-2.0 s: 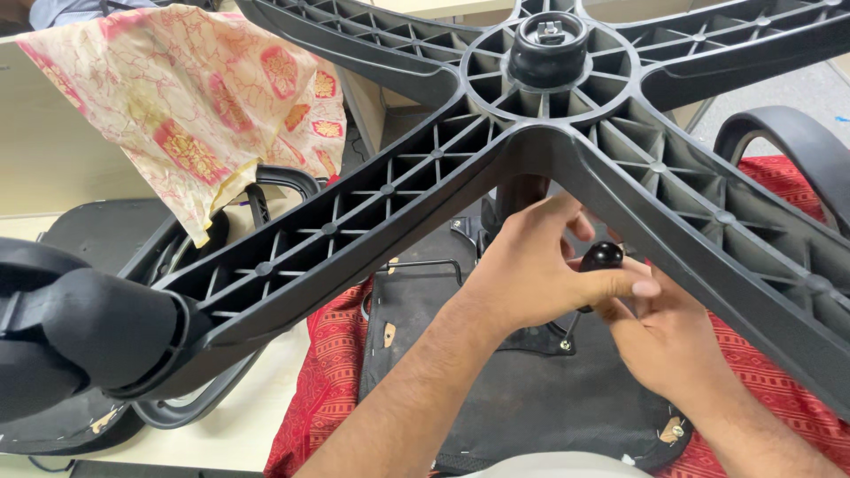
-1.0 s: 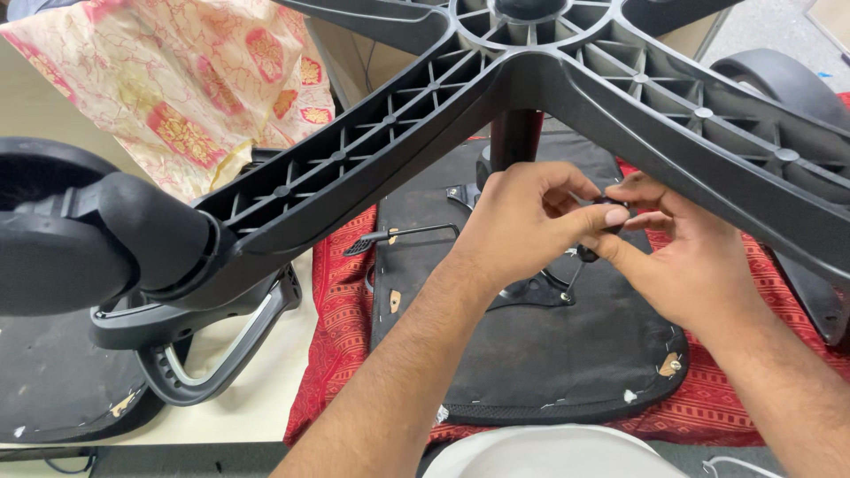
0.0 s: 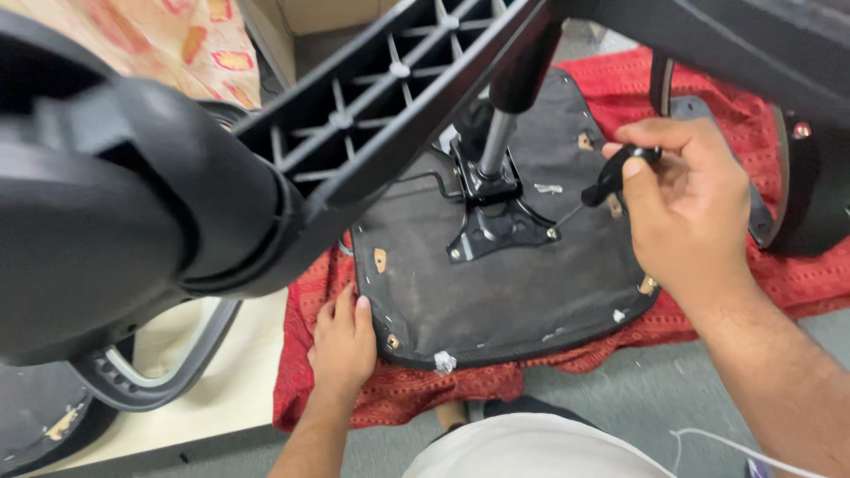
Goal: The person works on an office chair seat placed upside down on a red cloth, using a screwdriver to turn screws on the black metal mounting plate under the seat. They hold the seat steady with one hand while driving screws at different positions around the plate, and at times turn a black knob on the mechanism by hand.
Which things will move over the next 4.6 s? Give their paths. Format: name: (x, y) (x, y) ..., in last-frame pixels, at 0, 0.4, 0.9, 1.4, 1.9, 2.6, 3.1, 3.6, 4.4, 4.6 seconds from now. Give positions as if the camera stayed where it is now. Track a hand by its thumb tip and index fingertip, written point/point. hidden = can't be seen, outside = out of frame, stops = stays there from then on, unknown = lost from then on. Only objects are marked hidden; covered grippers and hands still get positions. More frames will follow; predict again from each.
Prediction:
black-handled screwdriver: (600, 189) (583, 178) (575, 175) (582, 177) (590, 190) (602, 192) (597, 180) (592, 176) (580, 185) (580, 176)
small metal screw: (551, 234) (539, 230) (548, 234) (533, 232) (527, 233) (520, 227) (539, 225) (528, 225) (531, 233) (538, 234)
left hand: (365, 302)/(348, 282) (376, 279)/(329, 271) (378, 277)/(332, 269) (376, 276)/(330, 268) (373, 276)/(327, 267) (370, 275)/(328, 269) (366, 256)/(334, 275) (362, 256)/(336, 274) stops
right hand: (636, 161)/(639, 138) (620, 154)/(607, 138) (590, 142)/(568, 131) (606, 138)/(598, 124) (628, 161)/(613, 163) (637, 144)/(635, 163) (609, 125)/(605, 149) (609, 120)/(610, 145) (588, 137)/(592, 148) (581, 129)/(599, 123)

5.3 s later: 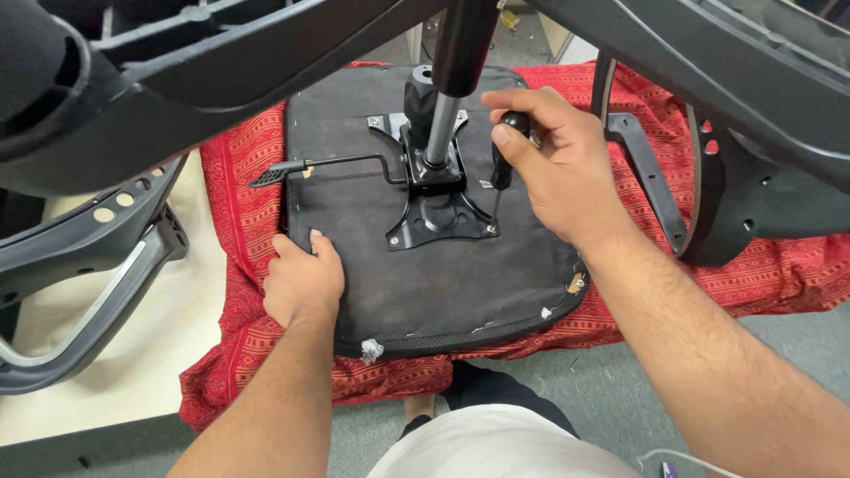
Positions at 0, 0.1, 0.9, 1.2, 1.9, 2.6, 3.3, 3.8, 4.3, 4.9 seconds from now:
black-handled screwdriver: (503, 162) (505, 165) (539, 153) (533, 171) (539, 154) (542, 138) (533, 145) stops
small metal screw: (491, 228) (491, 227) (513, 210) (517, 211) (485, 207) (514, 185) (510, 195) (521, 185) (531, 188) (524, 189)
left hand: (317, 234)/(286, 251) (318, 235)/(282, 244) (323, 232)/(287, 241) (325, 231)/(291, 243) (328, 224)/(304, 241) (320, 233)/(281, 241) (319, 234)/(283, 243) stops
right hand: (498, 132)/(490, 112) (514, 133)/(495, 122) (571, 109)/(543, 109) (534, 114)/(542, 100) (611, 89)/(580, 121) (517, 124)/(543, 123) (556, 98)/(529, 100) (508, 138)/(520, 133) (539, 91)/(522, 125) (537, 107)/(517, 114)

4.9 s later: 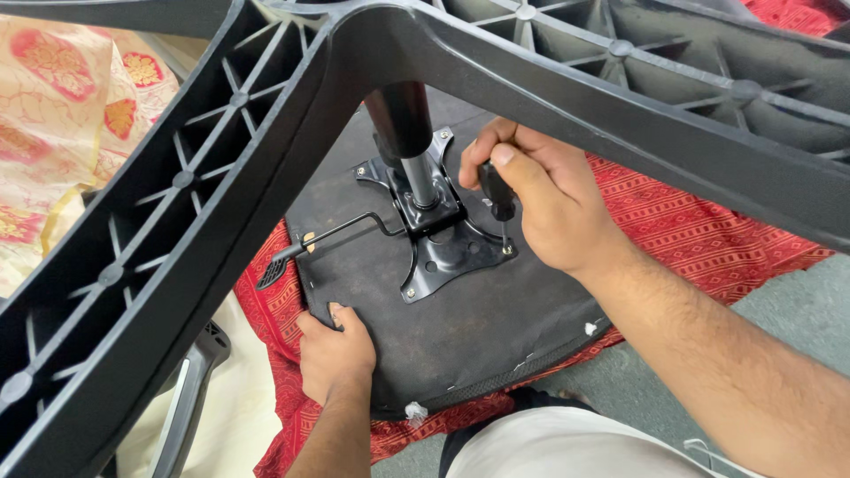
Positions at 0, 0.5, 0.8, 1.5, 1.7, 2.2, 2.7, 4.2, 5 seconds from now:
black-handled screwdriver: (499, 197) (496, 206) (487, 204) (480, 222) (481, 209) (475, 219) (493, 197) (492, 210) (491, 200)
small metal screw: (507, 250) (503, 251) (497, 253) (488, 257) (485, 260) (486, 258) (485, 259) (484, 261) (469, 265)
right hand: (496, 153)/(477, 165) (480, 162)/(480, 166) (486, 155)/(464, 170) (451, 174)/(461, 192) (471, 142)/(473, 175) (447, 176)/(458, 177) (447, 178)/(479, 177) (484, 136)/(479, 179) (500, 142)/(500, 140)

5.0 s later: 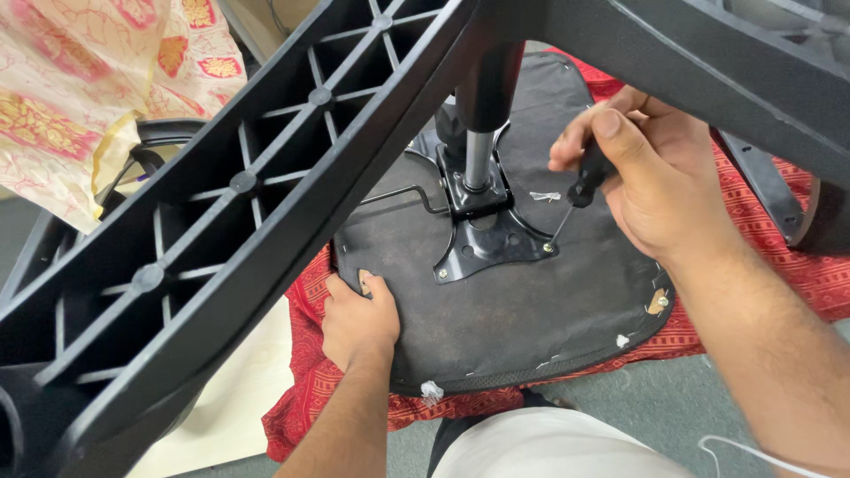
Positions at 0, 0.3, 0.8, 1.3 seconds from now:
black-handled screwdriver: (584, 183) (559, 186) (569, 194) (575, 185)
right hand: (611, 122)/(606, 122) (587, 128)/(570, 129) (584, 143)/(584, 153) (618, 107)/(584, 133)

